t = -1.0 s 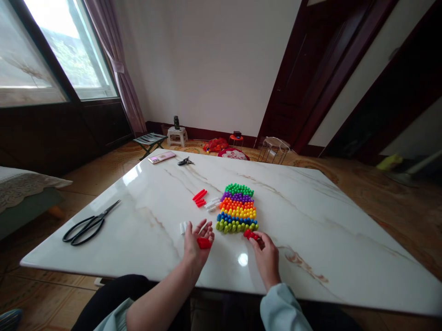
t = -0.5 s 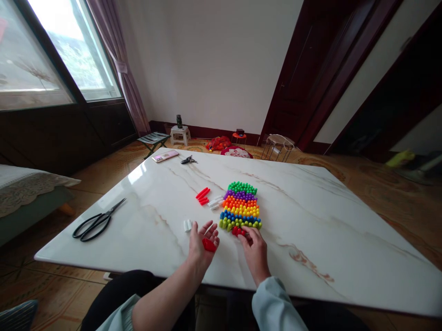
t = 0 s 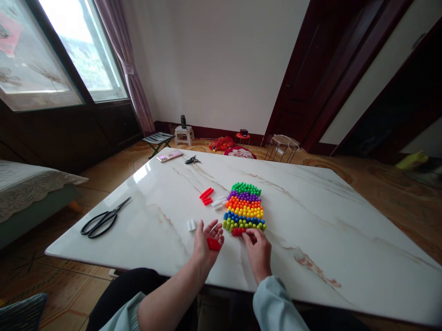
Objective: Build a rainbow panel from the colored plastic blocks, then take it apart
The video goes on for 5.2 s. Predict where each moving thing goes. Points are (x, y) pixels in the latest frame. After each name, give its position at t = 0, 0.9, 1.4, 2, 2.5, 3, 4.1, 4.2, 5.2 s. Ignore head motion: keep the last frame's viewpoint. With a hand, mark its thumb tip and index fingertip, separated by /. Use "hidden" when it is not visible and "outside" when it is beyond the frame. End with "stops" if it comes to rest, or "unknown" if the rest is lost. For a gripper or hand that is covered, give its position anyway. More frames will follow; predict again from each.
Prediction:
red plastic block: (214, 245) (237, 242) (251, 236) (249, 233) stops
left hand: (205, 221)/(216, 221) (228, 226)/(238, 232) (245, 243)/(244, 247) (236, 232)/(237, 236) (231, 230)/(231, 233) (232, 231)/(231, 233) (222, 229)/(224, 228) (208, 224)/(209, 216) (204, 228)/(209, 221)
right hand: (245, 232)/(246, 234) (238, 243)/(238, 239) (254, 236)/(250, 230) (239, 244)/(236, 238) (229, 252)/(228, 252) (229, 251)/(227, 248) (229, 251)/(227, 252) stops

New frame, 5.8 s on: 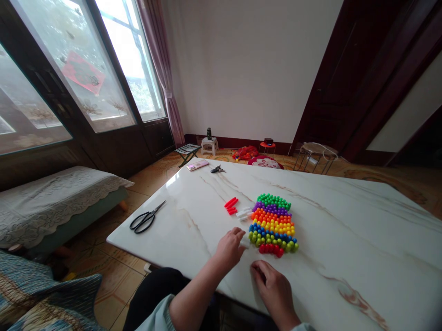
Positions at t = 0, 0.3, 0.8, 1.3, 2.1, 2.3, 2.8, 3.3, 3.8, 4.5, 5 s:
white plastic block: (245, 243) (246, 243) (241, 238) (240, 236) (236, 241) (232, 234) (231, 232) (229, 230) stops
left hand: (244, 249)/(247, 234) (242, 249)/(249, 243) (236, 244)/(242, 238) (237, 235)/(238, 237) (233, 231)/(234, 239) (228, 226)/(230, 232) (229, 219)/(229, 204) (233, 213)/(234, 206) (228, 212)/(231, 207) (235, 201)/(234, 197) (244, 210)/(237, 209)

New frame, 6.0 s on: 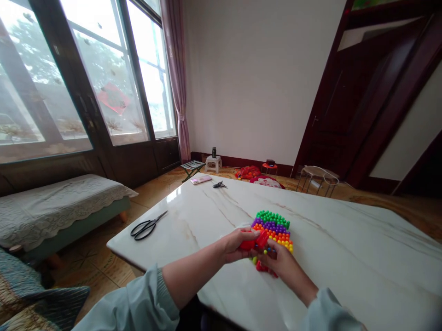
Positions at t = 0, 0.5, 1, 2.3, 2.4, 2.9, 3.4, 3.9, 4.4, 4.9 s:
red plastic block: (260, 267) (260, 267) (260, 267) (260, 267) (260, 267) (251, 267) (249, 264) stops
red plastic block: (275, 270) (275, 270) (275, 270) (275, 270) (275, 270) hidden hidden hidden (262, 262) (261, 271)
red plastic block: (262, 239) (264, 241) (288, 261) (286, 274) (286, 275) hidden hidden hidden hidden hidden
red plastic block: (247, 245) (249, 245) (243, 237) (242, 242) (242, 242) (240, 239) (240, 240) (245, 245) (244, 241) (241, 236)
left hand: (261, 233)/(261, 236) (262, 234)/(264, 237) (250, 221)/(251, 230) (249, 234)/(249, 233) (250, 234)/(249, 233) (247, 232)/(247, 230) (245, 235)/(248, 230) (257, 260)/(258, 239) (261, 256)/(259, 244) (257, 250)/(254, 242)
right hand: (255, 252)/(256, 247) (262, 239)/(260, 233) (289, 260)/(289, 258) (292, 276)/(287, 275) (291, 279)/(287, 278) (253, 267)/(253, 267) (251, 260)/(252, 256) (256, 253)/(249, 250) (263, 264)/(261, 264) (265, 274)/(263, 275)

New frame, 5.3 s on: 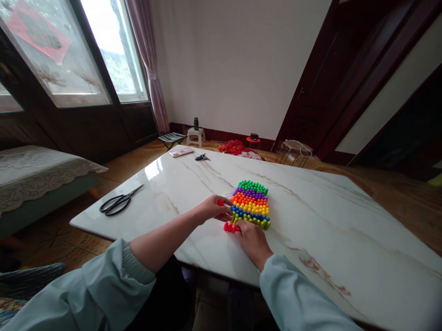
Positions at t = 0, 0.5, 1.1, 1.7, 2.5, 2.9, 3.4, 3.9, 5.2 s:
red plastic block: (221, 202) (225, 208) (233, 215) (248, 224) (243, 228) stops
white plastic block: hidden hidden hidden (209, 210) (208, 208) (215, 203) (239, 217) (260, 225) (266, 233)
left hand: (237, 211)/(234, 207) (232, 190)/(238, 202) (243, 199)/(250, 206) (224, 185)/(223, 185) (208, 214)/(211, 204) (215, 210)/(215, 206) (241, 218)/(238, 223) (215, 209)/(216, 205) (219, 202)/(223, 197)
right hand: (239, 229)/(236, 229) (235, 216)/(232, 208) (234, 218)/(234, 209) (251, 224)/(248, 224) (245, 229)/(245, 228) (245, 220)/(244, 216) (241, 218)/(237, 215) (260, 226)/(260, 223) (272, 236)/(267, 233)

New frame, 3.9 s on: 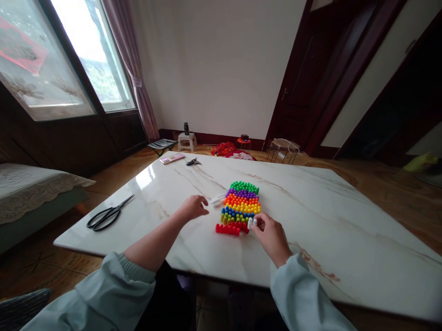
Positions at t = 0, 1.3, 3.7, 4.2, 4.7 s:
white plastic block: (252, 223) (259, 231) hidden (257, 230) (257, 230)
white plastic block: (219, 198) (219, 201) (234, 192) (262, 186) (265, 206)
white plastic block: (215, 202) (216, 203) (221, 195) (224, 189) (220, 191)
left hand: (208, 213)/(209, 208) (213, 205)/(216, 200) (229, 189)/(228, 191) (227, 181)/(228, 184) (223, 184)/(224, 186)
right hand: (252, 225)/(252, 222) (265, 234)/(260, 231) (232, 192)/(232, 191) (259, 188)/(258, 187) (264, 205)/(264, 211)

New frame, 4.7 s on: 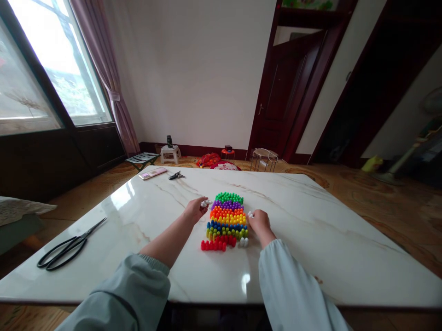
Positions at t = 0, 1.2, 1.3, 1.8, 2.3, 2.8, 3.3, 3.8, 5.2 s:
white plastic block: (243, 242) (243, 242) (243, 242) (243, 242) (243, 242) (244, 239) (256, 200) (245, 202) (246, 207)
white plastic block: (204, 204) (246, 203) (249, 210) stops
left hand: (207, 197)/(208, 199) (217, 197)/(217, 197) (213, 198)/(213, 197) (217, 202)/(217, 201) (219, 205)/(219, 204) (217, 204)/(218, 203) (216, 203)/(216, 202) (214, 203)/(216, 202) (223, 250)/(223, 246)
right hand: (249, 214)/(250, 220) (248, 202)/(248, 202) (252, 207)/(253, 207) (248, 208)/(251, 210) (248, 204)/(248, 206) (245, 242)/(245, 237) (258, 201)/(258, 200) (247, 201)/(245, 200) (248, 201)/(246, 203)

